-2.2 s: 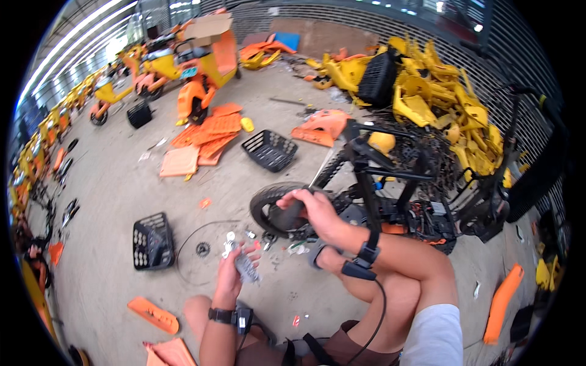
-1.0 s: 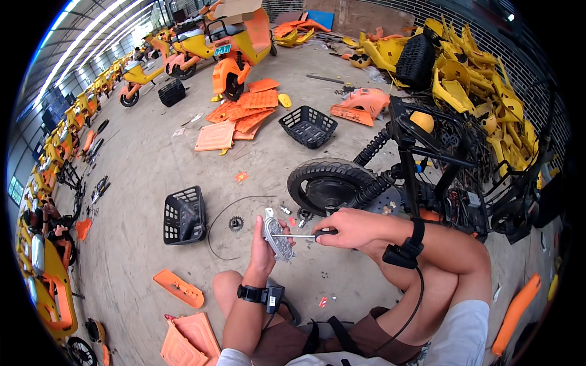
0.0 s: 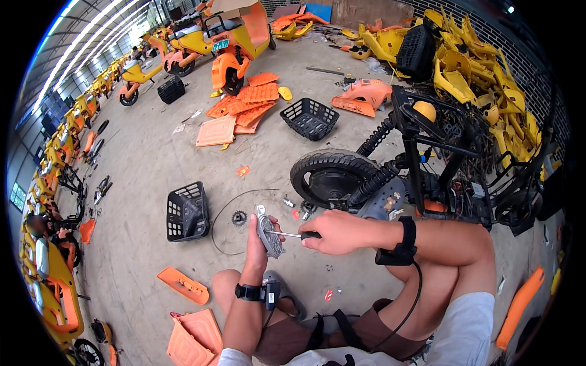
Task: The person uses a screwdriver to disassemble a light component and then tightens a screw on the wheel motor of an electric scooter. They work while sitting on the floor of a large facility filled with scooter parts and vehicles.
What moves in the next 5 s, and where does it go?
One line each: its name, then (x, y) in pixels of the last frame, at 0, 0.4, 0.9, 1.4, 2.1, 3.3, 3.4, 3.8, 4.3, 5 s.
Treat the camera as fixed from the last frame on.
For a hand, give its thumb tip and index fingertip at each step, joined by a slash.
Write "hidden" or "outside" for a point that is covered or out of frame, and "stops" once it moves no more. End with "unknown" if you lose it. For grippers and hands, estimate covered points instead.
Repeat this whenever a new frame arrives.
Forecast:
silver oval LED light: (269, 236) (272, 233) (287, 222) (282, 225) (277, 228) (271, 234) (270, 233) (266, 233) (263, 231) (275, 238)
black and red screwdriver: (311, 236) (324, 238) (328, 234) (322, 214) (310, 213) (294, 218) (296, 218) (304, 220) (302, 217) (293, 216)
left hand: (250, 215)/(274, 221) (257, 215)/(279, 220) (283, 213)/(297, 227) (267, 209)/(288, 217) (253, 210)/(281, 214) (245, 214)/(275, 218) (246, 214)/(275, 217) (243, 215)/(269, 216) (240, 216)/(263, 216) (261, 216)/(278, 222)
right hand: (306, 244)/(301, 232) (310, 231)/(315, 246) (327, 242)/(325, 231) (332, 208)/(321, 194) (325, 207)/(319, 186) (308, 223)/(288, 199) (311, 225)/(293, 200) (314, 226)/(303, 202) (313, 210)/(314, 204) (302, 222)/(298, 204)

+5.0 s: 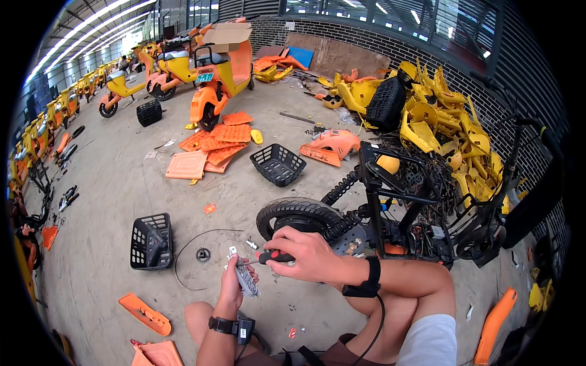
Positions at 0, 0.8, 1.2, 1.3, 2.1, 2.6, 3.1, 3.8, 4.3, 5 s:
silver oval LED light: (244, 276) (253, 274) (248, 273) (249, 274) (252, 278) (250, 272) (234, 269) (246, 269) (241, 270) (239, 271)
black and red screwdriver: (266, 257) (285, 253) (283, 251) (280, 252) (277, 255) (282, 259) (270, 257) (281, 253) (271, 254) (273, 249)
left hand: (232, 255)/(247, 261) (245, 256)/(254, 258) (241, 255)/(249, 256) (241, 256)/(250, 258) (244, 257)/(253, 260) (227, 249)/(256, 256) (212, 250)/(239, 253) (220, 248)/(251, 252) stops
right hand: (275, 263)/(272, 247) (295, 240)/(295, 232) (291, 254)/(289, 238) (287, 257)/(285, 240) (283, 257)/(276, 238) (292, 260)/(286, 246) (279, 260)/(278, 250) (285, 247)/(283, 219) (277, 257)/(265, 225) (275, 241)/(271, 219)

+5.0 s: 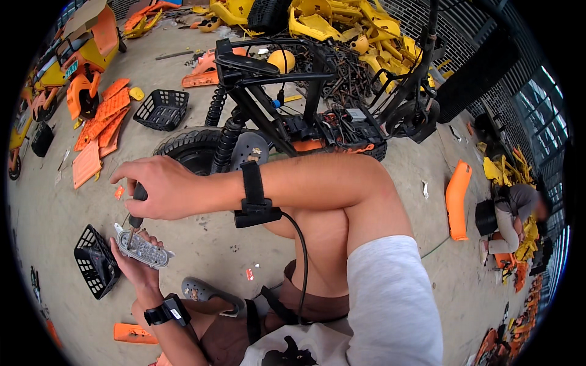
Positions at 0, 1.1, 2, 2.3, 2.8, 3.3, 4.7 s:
silver oval LED light: (143, 250) (154, 247) (154, 241) (152, 241) (153, 243) (154, 243) (147, 242)
black and red screwdriver: (136, 216) (139, 203) (143, 203) (138, 208) (133, 222) (132, 221) (150, 205)
left hand: (112, 238)/(135, 228) (120, 237)/(154, 227) (123, 234)/(151, 218) (121, 235)/(149, 220) (124, 235)/(149, 224) (125, 232)/(151, 222) (118, 238)/(140, 221)
right hand: (132, 206)/(120, 183) (139, 180)/(128, 157) (151, 197)/(151, 182) (149, 207)/(145, 192) (145, 230)/(135, 215) (140, 226)/(136, 211) (154, 189)/(164, 191)

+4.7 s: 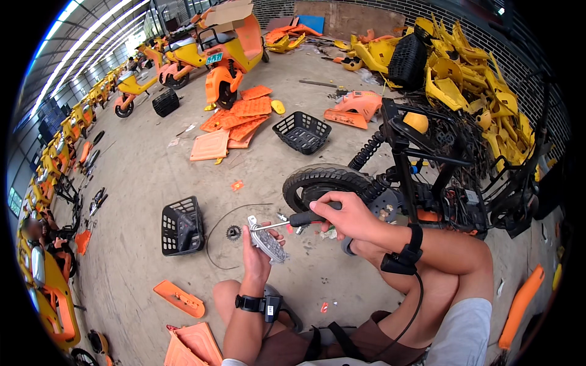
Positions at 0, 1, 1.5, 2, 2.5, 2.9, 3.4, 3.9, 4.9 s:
silver oval LED light: (267, 242) (267, 244) (269, 243) (271, 243) (267, 242) (261, 242) (263, 240) (293, 279) (325, 317)
black and red screwdriver: (300, 219) (303, 209) (302, 220) (308, 212) (291, 223) (296, 222) (305, 216) (378, 293) (378, 299)
left hand: (242, 227)/(269, 223) (238, 228)/(273, 227) (238, 227)/(275, 225) (241, 226)/(276, 226) (238, 228)/(266, 226) (234, 229)/(260, 226) (234, 225)/(264, 225) (274, 255)/(305, 260) (303, 300)/(337, 297)
right hand: (313, 208)/(316, 213) (315, 200)/(319, 191) (314, 218)/(316, 205) (317, 205)/(322, 198) (297, 225)/(298, 212) (302, 215)/(306, 212) (310, 211)/(314, 197) (397, 298)/(400, 261) (398, 296)/(405, 282)

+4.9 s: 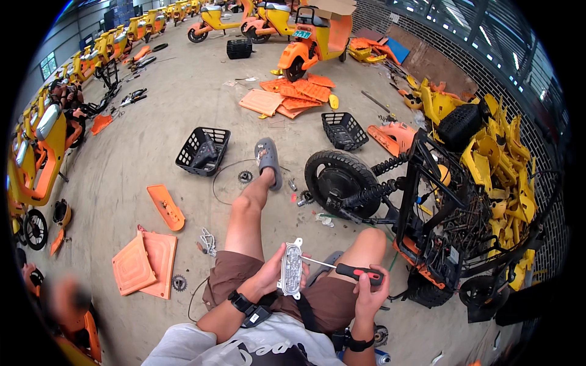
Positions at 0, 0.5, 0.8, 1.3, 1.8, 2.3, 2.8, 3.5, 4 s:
silver oval LED light: (291, 269) (296, 252) (279, 243) (268, 240) (267, 237) (263, 244) (275, 252) (280, 261) (276, 255)
black and red screwdriver: (345, 270) (362, 274) (347, 272) (319, 259) (323, 229) (275, 227) (287, 236) (289, 246) (284, 241)
left hand: (282, 244)/(309, 257) (281, 224)/(315, 235) (255, 222)/(294, 220) (244, 222)/(280, 221) (253, 234)/(284, 226) (250, 240)/(276, 232) (271, 248)/(289, 245) (284, 255)/(297, 251) (280, 245)/(294, 241)
right hand: (362, 274)/(372, 267) (391, 282)/(399, 265) (383, 272)/(383, 256) (348, 258)/(355, 249) (344, 242)/(345, 236) (386, 252)/(382, 241) (464, 318)/(487, 279) (411, 285)/(418, 248) (411, 264)/(410, 234)

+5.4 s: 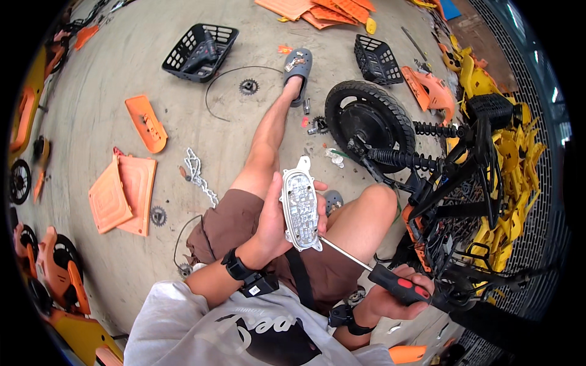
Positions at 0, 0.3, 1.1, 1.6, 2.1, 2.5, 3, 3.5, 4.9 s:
silver oval LED light: (300, 209) (295, 208) (290, 206) (283, 201) (284, 202) (285, 203) (285, 202) stops
black and red screwdriver: (381, 275) (375, 273) (368, 257) (360, 250) (359, 253) (361, 256) (361, 258) (358, 259) (361, 264)
left hand: (271, 172)/(323, 187) (266, 173)/(317, 186) (264, 173)/(309, 186) (257, 170)/(298, 181) (257, 170)/(300, 182) (259, 171)/(302, 181) (254, 170)/(302, 180) (250, 170)/(298, 179) (246, 168)/(297, 176)
right hand: (427, 307)/(416, 277) (419, 309)/(409, 275) (406, 280)/(408, 255) (382, 257)/(397, 243) (379, 259)/(398, 246) (383, 263)/(403, 247) (385, 271)/(405, 251) (379, 279)/(401, 256) (375, 288)/(410, 258)

